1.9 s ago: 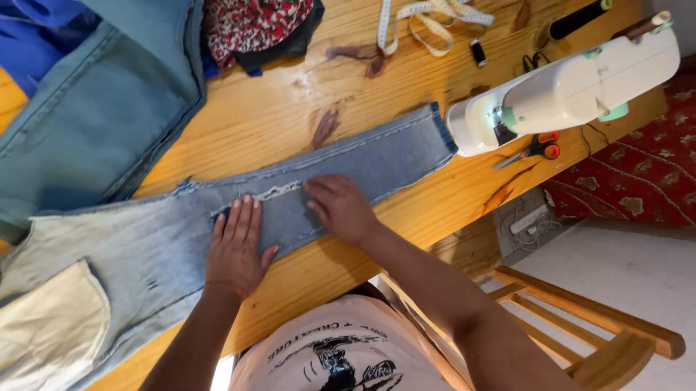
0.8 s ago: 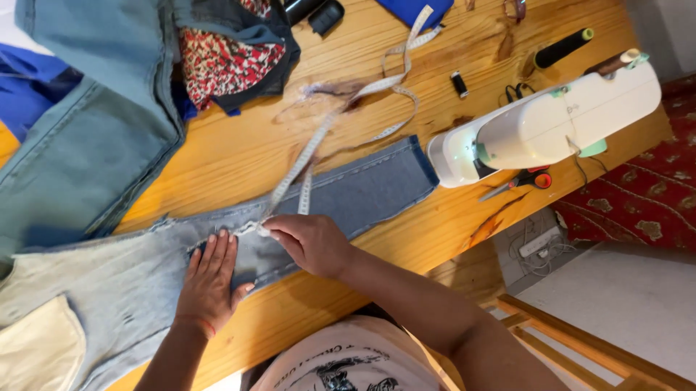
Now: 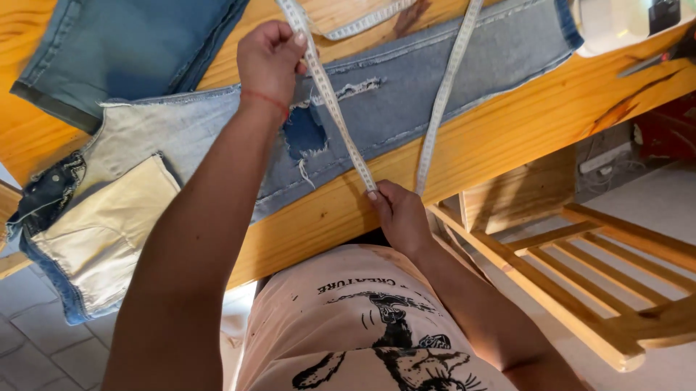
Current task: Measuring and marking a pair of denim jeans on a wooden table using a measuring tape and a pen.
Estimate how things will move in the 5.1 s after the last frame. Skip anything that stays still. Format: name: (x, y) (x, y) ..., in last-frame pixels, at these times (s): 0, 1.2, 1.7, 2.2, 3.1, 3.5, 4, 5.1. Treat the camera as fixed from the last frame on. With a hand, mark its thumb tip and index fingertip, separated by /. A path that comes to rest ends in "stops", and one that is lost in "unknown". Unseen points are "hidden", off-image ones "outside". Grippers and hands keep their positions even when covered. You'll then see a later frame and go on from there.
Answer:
white measuring tape: (346, 136) (353, 137) (242, 136) (246, 134) (322, 112) (351, 107) (366, 103) (388, 94)
left hand: (303, 35)/(299, 38) (115, 111)/(126, 100) unknown
right hand: (375, 190)/(371, 203) (382, 194)/(386, 193) (438, 154)/(432, 156) (454, 120)/(451, 111) (494, 80)/(495, 64) (504, 83)/(505, 77) (561, 59)/(571, 46) (545, 62)/(561, 13)

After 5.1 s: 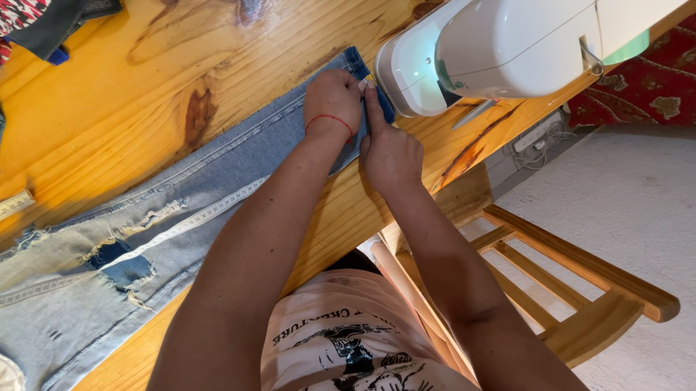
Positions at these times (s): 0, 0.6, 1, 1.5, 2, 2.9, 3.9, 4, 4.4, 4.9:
white measuring tape: (185, 226) (198, 224) (153, 246) (186, 222) (163, 230) (169, 225) (165, 224) stops
left hand: (361, 82)/(362, 97) (331, 112)/(330, 120) (258, 177)/(262, 181) (165, 236)/(164, 251) (134, 250)/(140, 260) (148, 236)/(140, 246) (141, 236)/(142, 248) (140, 236)/(141, 251) (134, 239)/(136, 252) (147, 237)/(126, 253)

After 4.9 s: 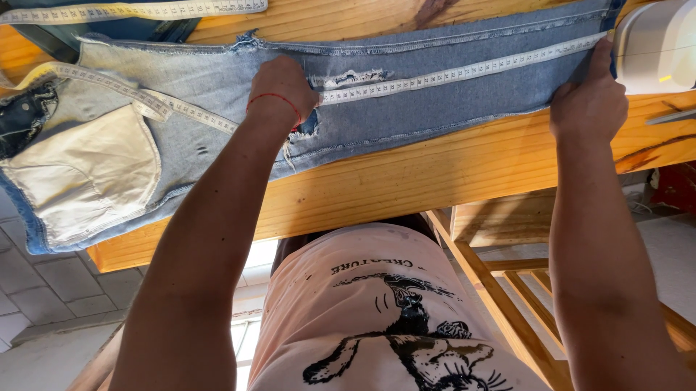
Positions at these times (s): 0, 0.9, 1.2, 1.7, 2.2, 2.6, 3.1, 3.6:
left hand: (317, 100)/(299, 105) (321, 100)/(299, 105) (320, 99)/(300, 107) (320, 98)/(301, 106) (300, 101)/(303, 97) (302, 99)/(301, 97) (315, 100)/(302, 102) (305, 97)/(302, 92)

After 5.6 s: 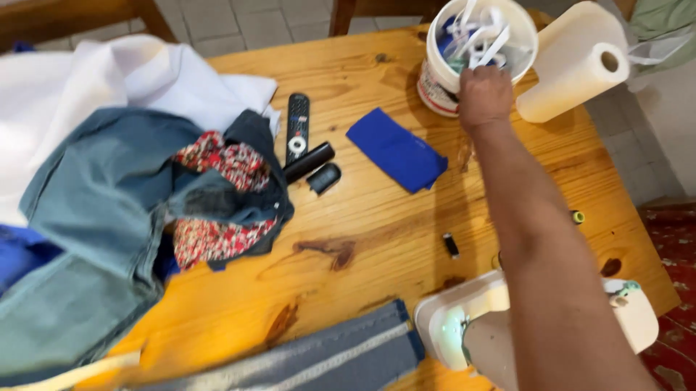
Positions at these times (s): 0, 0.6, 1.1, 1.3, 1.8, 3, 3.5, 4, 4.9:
white measuring tape: (299, 379) outside outside outside outside stops
white plastic bucket of sewing supplies: (476, 52) (338, 271) outside outside outside stops
left hand: (190, 383)/(185, 388) outside outside outside outside outside outside stops
right hand: (465, 84)/(469, 82) (381, 369)/(389, 363) outside outside outside outside outside outside/(370, 389) outside

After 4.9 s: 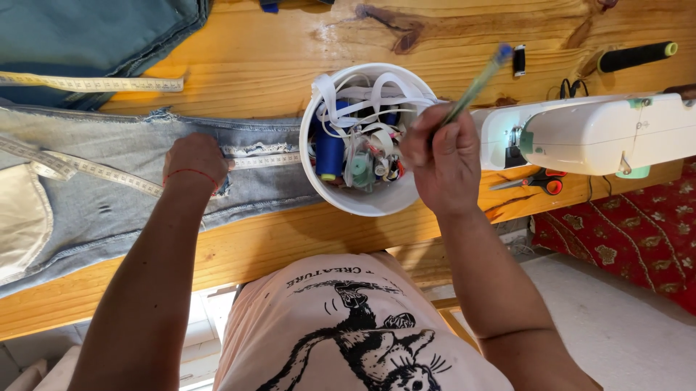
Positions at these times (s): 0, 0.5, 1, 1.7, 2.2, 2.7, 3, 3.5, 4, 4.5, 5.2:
white measuring tape: (244, 163) (241, 164) (245, 162) (247, 165) (248, 160) (248, 167) (250, 167) (260, 167) (262, 167) (257, 168) (247, 168)
white plastic bucket of sewing supplies: (370, 139) (370, 139) (370, 139) outside outside hidden hidden hidden hidden hidden hidden
blue ballpoint pen: (465, 100) (479, 127) (419, 211) outside outside (448, 21) (412, 179) (426, 154) (431, 156) (436, 156) (437, 156)
left hand: (228, 159)/(209, 163) (228, 161)/(210, 161) (230, 156)/(211, 158) (229, 165)/(217, 167) (230, 160)/(223, 167) (234, 169)/(222, 173) (233, 168)/(220, 170) (228, 167)/(217, 174) (232, 168)/(221, 175) (228, 169)/(213, 176) (235, 169)/(219, 173)
right hand: (456, 126)/(419, 125) (443, 137)/(440, 130) (394, 228)/(409, 211) outside outside (436, 38)/(430, 14) (394, 174)/(407, 161) (398, 157)/(427, 144) (403, 156)/(432, 144) (407, 154)/(453, 134) (407, 153)/(450, 135)

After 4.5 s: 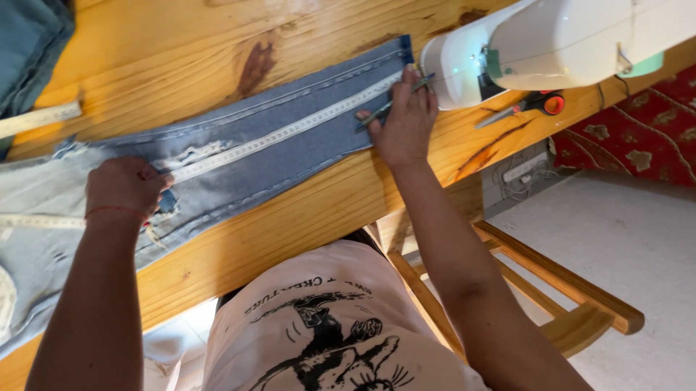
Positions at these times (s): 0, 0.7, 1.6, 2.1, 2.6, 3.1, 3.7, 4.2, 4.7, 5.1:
white measuring tape: (190, 172) (189, 172) (193, 171) (194, 171) (189, 171) (183, 172) (175, 174) stops
blue ballpoint pen: (394, 103) (395, 103) (397, 101) (399, 100) (395, 99) (192, 159) (182, 153) stops
left hand: (170, 179)/(154, 191) (178, 176)/(163, 184) (174, 181)/(158, 182) (173, 181)/(160, 179) (175, 178)/(158, 179) (161, 184)/(155, 179) (151, 197)/(153, 176) stops
right hand: (360, 109)/(406, 71) (361, 108)/(403, 74) (367, 108)/(404, 73) (368, 108)/(404, 73) (380, 107)/(399, 73) (158, 158)/(152, 151) (160, 167)/(154, 174) stops

